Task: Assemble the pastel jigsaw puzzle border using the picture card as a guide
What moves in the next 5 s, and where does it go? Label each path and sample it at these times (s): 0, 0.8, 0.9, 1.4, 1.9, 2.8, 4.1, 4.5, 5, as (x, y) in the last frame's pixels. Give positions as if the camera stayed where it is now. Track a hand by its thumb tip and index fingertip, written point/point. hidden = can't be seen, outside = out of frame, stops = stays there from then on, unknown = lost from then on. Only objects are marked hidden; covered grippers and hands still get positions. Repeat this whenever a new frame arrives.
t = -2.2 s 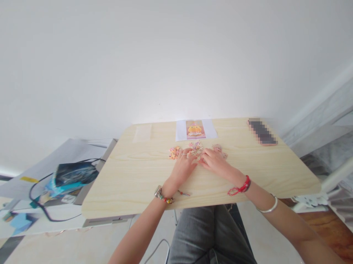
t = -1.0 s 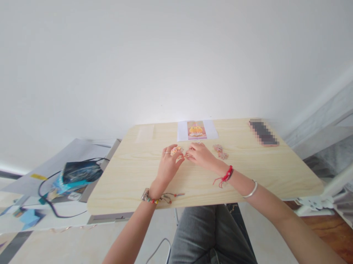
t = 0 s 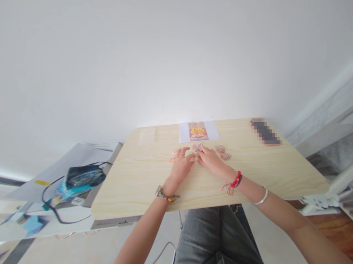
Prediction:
purple puzzle piece: hidden (199, 165) (199, 165) (202, 160) (227, 154) hidden hidden hidden hidden
pink puzzle piece: hidden hidden hidden hidden hidden (200, 156) (222, 154) hidden hidden
orange puzzle piece: hidden hidden hidden hidden hidden hidden hidden (207, 154) (175, 157)
left hand: (191, 162)/(195, 157) (194, 165)/(197, 166) (194, 165)/(196, 166) (199, 161)/(200, 160) (223, 155)/(225, 156) (195, 161)/(198, 157) (220, 155)/(221, 155) (204, 156)/(205, 155) (174, 158)/(174, 157)
right hand: (199, 158)/(199, 159) (201, 166)/(203, 167) (201, 166)/(203, 167) (206, 160)/(205, 160) (229, 156)/(227, 155) (204, 157)/(204, 156) (224, 156)/(223, 155) (208, 155)/(208, 155) (179, 157)/(178, 156)

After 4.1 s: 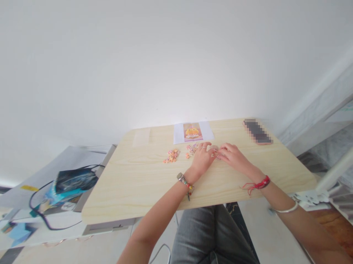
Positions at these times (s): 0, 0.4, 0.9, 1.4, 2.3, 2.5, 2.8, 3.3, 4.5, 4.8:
orange puzzle piece: hidden (200, 155) (169, 158) hidden hidden hidden hidden hidden hidden hidden
pink puzzle piece: hidden hidden hidden hidden (200, 155) (202, 156) (210, 154) hidden hidden hidden
left hand: (213, 156)/(214, 155) (198, 156)/(198, 156) (168, 160)/(168, 158) (190, 164)/(192, 159) (198, 158)/(199, 155) (200, 158)/(200, 155) (208, 157)/(208, 154) (204, 154)/(204, 149) (195, 159)/(197, 156) (191, 160)/(194, 157)
right hand: (218, 156)/(217, 155) (202, 156)/(201, 156) (173, 158)/(172, 158) (202, 157)/(203, 157) (201, 158)/(200, 157) (203, 158)/(202, 156) (212, 156)/(211, 155) (221, 153)/(220, 151) (201, 157)/(199, 155) (197, 158)/(197, 158)

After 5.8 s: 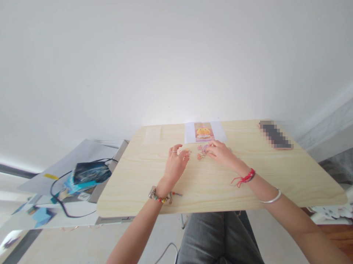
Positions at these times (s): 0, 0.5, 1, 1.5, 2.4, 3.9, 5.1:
orange puzzle piece: hidden (201, 156) (202, 156) (201, 156) (183, 154) hidden hidden
pink puzzle piece: hidden hidden hidden hidden hidden (205, 151) (230, 151)
left hand: (186, 157)/(188, 153) (199, 161)/(198, 157) (199, 161)/(203, 156) (199, 158)/(199, 156) (180, 156)/(180, 154) (202, 153)/(204, 151) (230, 153)/(229, 151)
right hand: (208, 153)/(205, 153) (204, 158)/(203, 159) (202, 157)/(201, 160) (204, 155)/(202, 153) (186, 155)/(185, 154) (205, 154)/(203, 152) (232, 153)/(230, 153)

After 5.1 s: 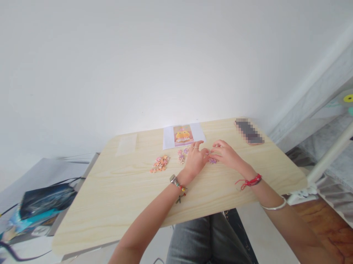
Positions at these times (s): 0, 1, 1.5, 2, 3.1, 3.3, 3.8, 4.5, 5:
orange puzzle piece: hidden hidden hidden (189, 158) (187, 161) (184, 161) (159, 163) hidden hidden
left hand: (209, 155)/(208, 153) (178, 162)/(179, 160) (181, 158)/(182, 155) (184, 160)/(187, 159) (183, 163)/(184, 161) (180, 163)/(181, 164) (154, 166)/(156, 165) (178, 160)/(179, 158) (179, 157)/(179, 156)
right hand: (211, 155)/(209, 155) (207, 155)/(204, 153) (192, 155)/(192, 155) (188, 162)/(190, 162) (191, 161)/(188, 163) (187, 162)/(186, 164) (161, 162)/(161, 163) (183, 156)/(183, 156) (182, 157)/(181, 156)

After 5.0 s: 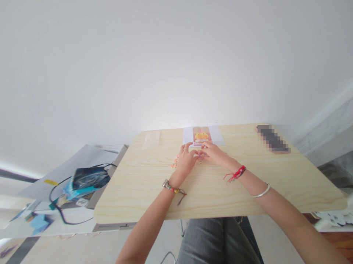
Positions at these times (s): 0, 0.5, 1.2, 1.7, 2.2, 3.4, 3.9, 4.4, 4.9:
purple puzzle piece: (200, 154) (217, 155) hidden hidden hidden hidden hidden hidden hidden
pink puzzle piece: hidden hidden hidden (208, 154) (207, 154) (201, 157) (219, 156) hidden hidden
left hand: (198, 156)/(198, 155) (215, 157)/(215, 155) (198, 156)/(200, 153) (199, 158)/(201, 154) (205, 154)/(205, 152) (197, 159)/(198, 159) (211, 161)/(214, 158) (189, 159)/(191, 157) (193, 156)/(194, 154)
right hand: (200, 156)/(199, 155) (219, 157)/(217, 156) (216, 156)/(215, 157) (207, 157)/(208, 157) (209, 153)/(207, 155) (204, 158)/(202, 159) (221, 157)/(219, 160) (223, 155)/(221, 159) (203, 152)/(205, 153)

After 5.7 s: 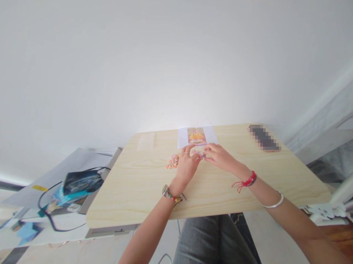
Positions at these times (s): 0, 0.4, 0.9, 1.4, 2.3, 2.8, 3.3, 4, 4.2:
purple puzzle piece: (202, 157) (200, 158) (217, 156) hidden hidden hidden hidden hidden hidden
orange puzzle piece: hidden hidden hidden hidden (201, 150) (193, 153) (179, 157) hidden hidden
left hand: (199, 158)/(200, 158) (197, 159)/(197, 160) (211, 158)/(212, 158) (192, 156)/(193, 153) (193, 154)/(196, 151) (191, 156)/(192, 157) (174, 160)/(176, 160) (168, 162)/(169, 160) (175, 161)/(176, 159)
right hand: (205, 158)/(203, 157) (203, 160)/(201, 158) (219, 157)/(217, 156) (210, 154)/(208, 154) (202, 147)/(202, 152) (195, 153)/(196, 157) (181, 157)/(180, 160) (185, 156)/(185, 158) (200, 154)/(199, 155)

